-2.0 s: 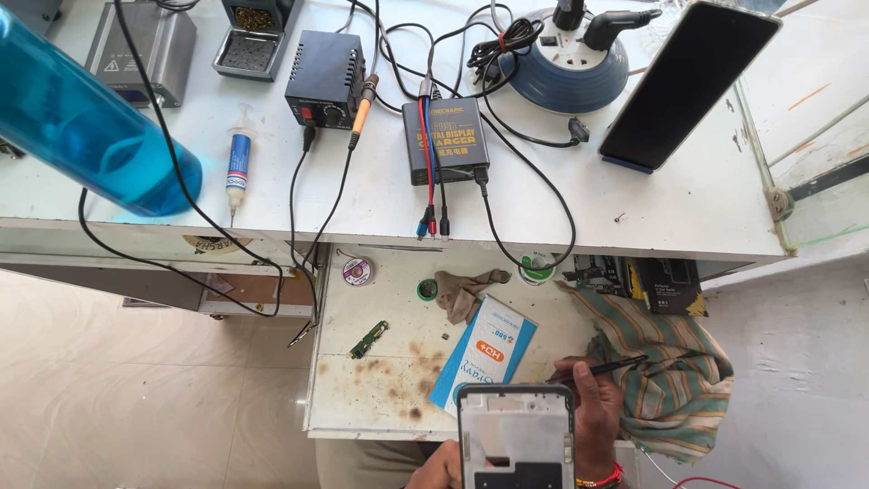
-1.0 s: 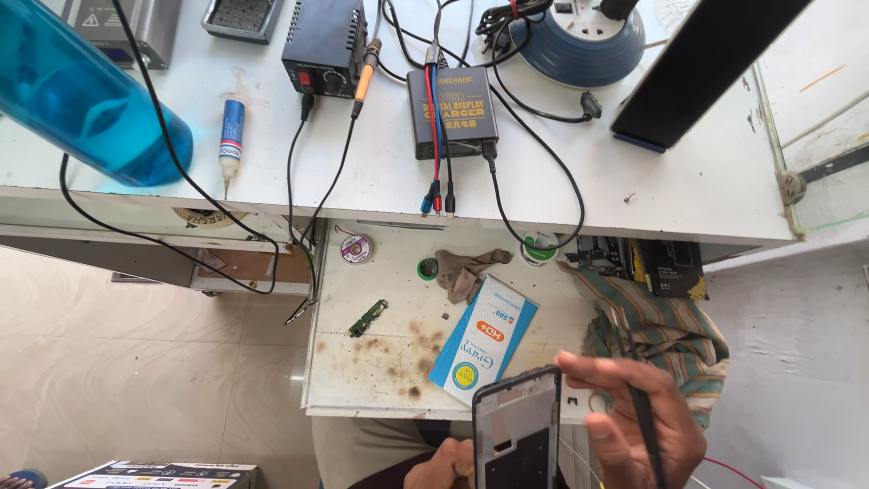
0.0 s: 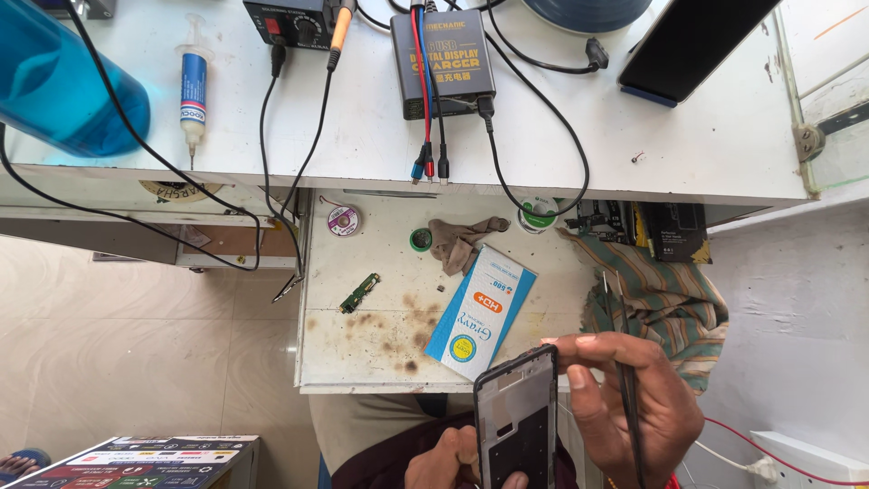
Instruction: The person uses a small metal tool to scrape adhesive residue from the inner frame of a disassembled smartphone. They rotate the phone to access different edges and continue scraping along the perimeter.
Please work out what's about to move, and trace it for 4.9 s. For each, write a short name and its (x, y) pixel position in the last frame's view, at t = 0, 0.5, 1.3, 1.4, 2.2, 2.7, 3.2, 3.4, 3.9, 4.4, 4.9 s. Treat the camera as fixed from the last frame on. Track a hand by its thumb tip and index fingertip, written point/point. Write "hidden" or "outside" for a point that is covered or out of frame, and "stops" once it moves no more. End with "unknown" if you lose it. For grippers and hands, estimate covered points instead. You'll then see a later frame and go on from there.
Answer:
disassembled smartphone frame: (516, 427) (515, 426) (485, 411) (495, 417) (467, 419) (464, 422) (477, 423) (472, 419) (470, 421) (473, 416) (483, 422)
black metal tweezers: (629, 387) (625, 379) (618, 391) (611, 409) (569, 457) (563, 457) (560, 450) (563, 458) (555, 453) (552, 447) (551, 432)
left hand: (515, 463)/(480, 451) (516, 461)/(465, 426) (469, 435)/(489, 335) (464, 420)/(500, 340) (372, 408)/(465, 341) (376, 417)/(466, 344) (398, 408)/(475, 346) (395, 418)/(474, 346) (399, 415)/(464, 348) (408, 409)/(472, 345) (421, 414)/(478, 350)
right hand: (582, 365)/(589, 342) (583, 375)/(587, 338) (641, 421)/(586, 332) (652, 450)/(591, 362) (564, 453)/(559, 423) (551, 449)/(549, 414) (543, 430)/(540, 406) (532, 430)/(535, 409) (523, 423)/(526, 399) (520, 413)/(524, 385) (520, 400)/(525, 369)

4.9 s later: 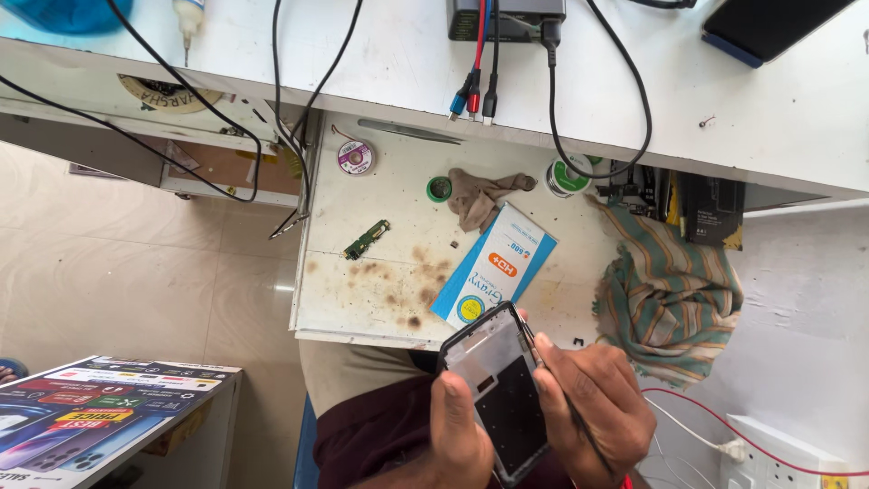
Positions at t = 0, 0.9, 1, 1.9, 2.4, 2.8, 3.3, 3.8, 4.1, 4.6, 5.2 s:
disassembled smartphone frame: (500, 394) (462, 380) (462, 383) (492, 433) (491, 428) (494, 433) (509, 423) (500, 411) (506, 413) stops
black metal tweezers: (573, 412) (558, 446) (557, 445) (608, 416) (596, 419) (604, 425) (578, 420) (618, 433) (634, 433) (665, 418) (665, 413)
left hand: (437, 379)/(498, 320) (387, 367)/(463, 306) (391, 367)/(469, 311) (401, 406)/(513, 353) (410, 418)/(496, 354) (419, 433)/(527, 375) (446, 439)/(537, 360) (439, 395)/(523, 346) (460, 388)/(529, 351) (463, 381)/(530, 356) (475, 387)/(540, 356)
right hand: (541, 375)/(552, 344) (534, 420)/(541, 394) (533, 417)/(542, 389) (615, 420)/(603, 382) (612, 440)/(612, 400) (581, 440)/(601, 405) (548, 397)/(576, 374) (586, 414)/(592, 394) (595, 408)/(597, 386) (599, 397)/(586, 367) (570, 382)/(577, 352)

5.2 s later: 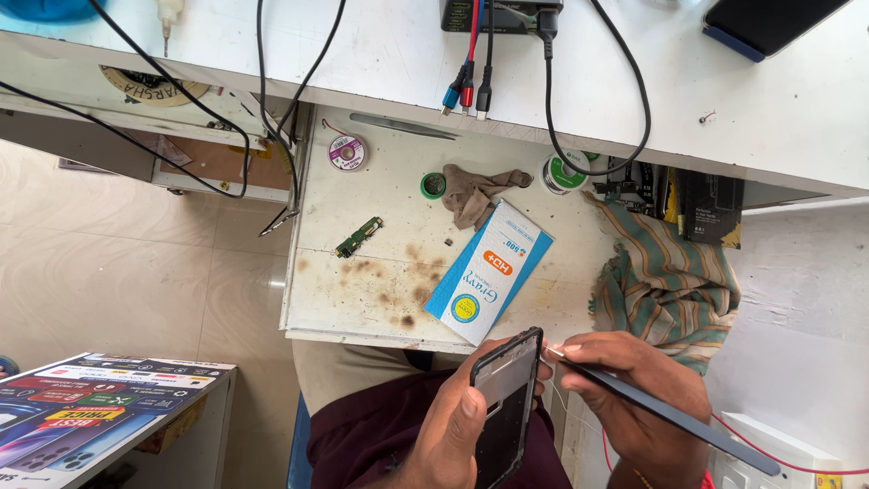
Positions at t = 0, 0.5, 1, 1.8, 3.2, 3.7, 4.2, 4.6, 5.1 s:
disassembled smartphone frame: (505, 412) (511, 413) (500, 405) (503, 406) (527, 417) (508, 369) (495, 389) stops
black metal tweezers: (663, 410) (679, 398) (652, 399) (661, 419) (611, 403) (640, 389) (641, 425) (636, 437) (645, 443)
left hand: (467, 384)/(535, 351) (472, 389)/(540, 353) (468, 387)/(528, 348) (464, 392)/(528, 345) (508, 353)/(511, 353) (493, 355)/(496, 315) (518, 388)/(524, 339) (521, 397)/(529, 344) (521, 395)/(527, 344)
right hand: (565, 378)/(573, 348) (570, 361)/(577, 345) (550, 369)/(556, 356) (557, 367)/(562, 353) (566, 375)/(553, 351) (583, 370)/(563, 350) (573, 406)/(574, 367) (567, 415)/(568, 374) (592, 419)/(586, 384)

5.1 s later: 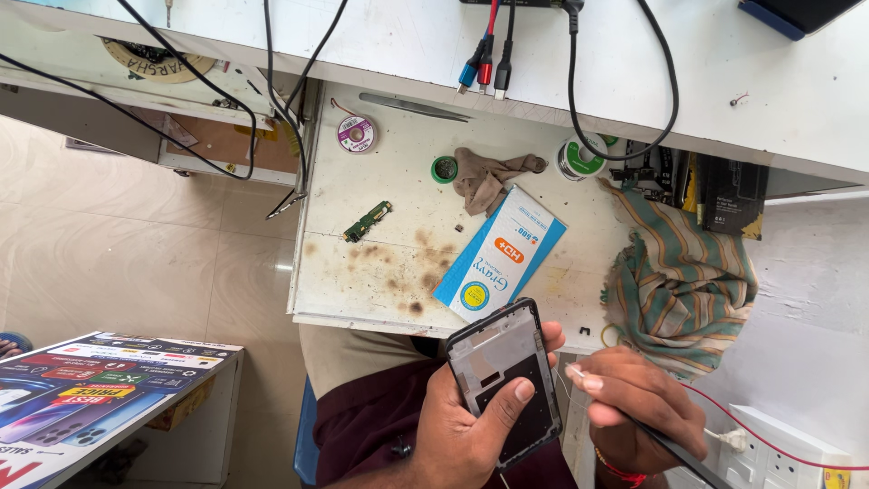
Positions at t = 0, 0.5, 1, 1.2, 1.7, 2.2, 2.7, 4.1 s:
black metal tweezers: (654, 433) (637, 422) (621, 433) (618, 405) (620, 424) (604, 426) (602, 413) (586, 406)
left hand: (528, 383)/(535, 332) (526, 384)/(537, 334) (525, 380)/(538, 337) (526, 387)/(543, 343) (519, 383)/(530, 335) (523, 381)/(535, 334) (517, 379)/(507, 325) (519, 385)/(515, 335)
right hand: (600, 408)/(595, 374) (561, 397)/(576, 357) (553, 392)/(566, 374) (583, 415)/(583, 372) (562, 395)/(570, 366) (556, 371)/(568, 360) (558, 358)/(570, 341) (543, 351)/(546, 349)

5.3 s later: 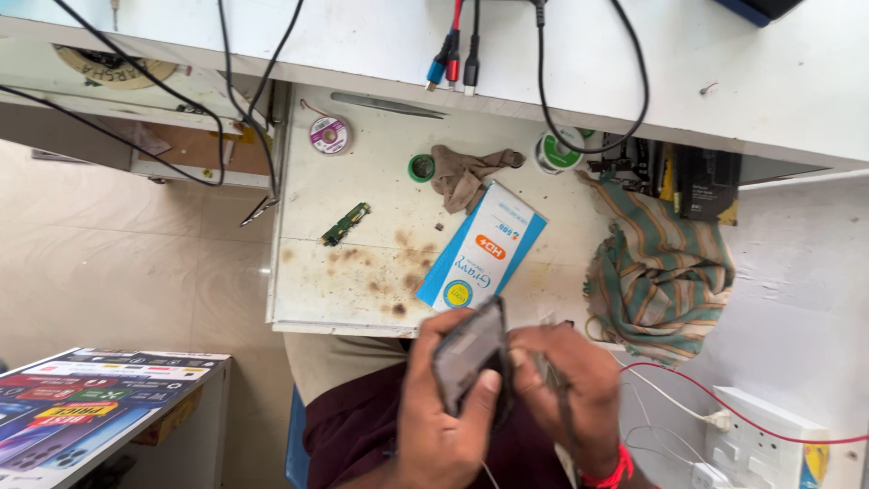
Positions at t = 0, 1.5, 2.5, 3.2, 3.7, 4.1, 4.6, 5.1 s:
disassembled smartphone frame: (472, 364) (520, 382) (488, 377) (497, 384) (507, 389) stops
black metal tweezers: (562, 407) (593, 386) (603, 391) (582, 395) (588, 395) (599, 408) (586, 416) (602, 400)
left hand: (490, 375)/(476, 325) (513, 399)/(536, 334) (504, 388)/(510, 349) (510, 399)/(513, 341) (508, 407)/(524, 345) (515, 415)/(528, 354) stops
right hand: (515, 351)/(513, 341) (547, 345)/(555, 346) (559, 346)/(554, 348) (540, 344)/(541, 339) (549, 345)/(550, 343) (572, 351)/(554, 345) (566, 352)/(563, 346) (571, 356)/(571, 338)

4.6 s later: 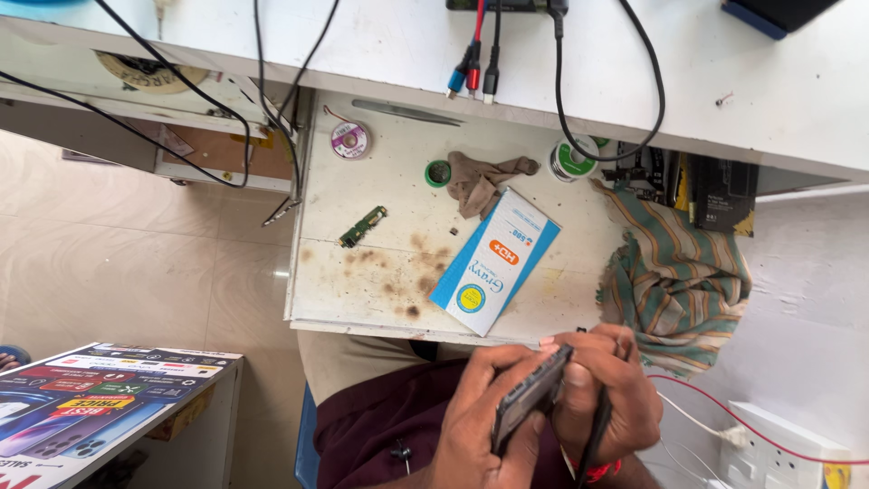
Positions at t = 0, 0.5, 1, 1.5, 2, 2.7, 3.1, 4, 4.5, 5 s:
disassembled smartphone frame: (531, 398) (524, 396) (528, 397) (528, 392) (509, 384) (511, 399) (511, 403) (505, 385) (510, 382) (496, 376)
black metal tweezers: (599, 421) (616, 405) (618, 407) (616, 404) (599, 405) (607, 389) (609, 393) (600, 381) (602, 382) (592, 381)
left hand: (527, 418)/(546, 356) (527, 418)/(543, 352) (529, 420)/(547, 353) (530, 415)/(543, 348) (520, 400)/(525, 344) (520, 409)/(528, 363) (524, 411)/(529, 358) (518, 397)/(523, 345) (521, 396)/(530, 347) (512, 385)/(516, 345)
right hand: (580, 357)/(576, 350) (585, 360)/(585, 343) (578, 354)/(581, 342) (574, 347)/(577, 339) (551, 351)/(557, 342) (559, 333)/(561, 327) (570, 336)/(565, 325) (549, 333)/(554, 327) (554, 333)/(557, 330) (536, 353)/(535, 336)

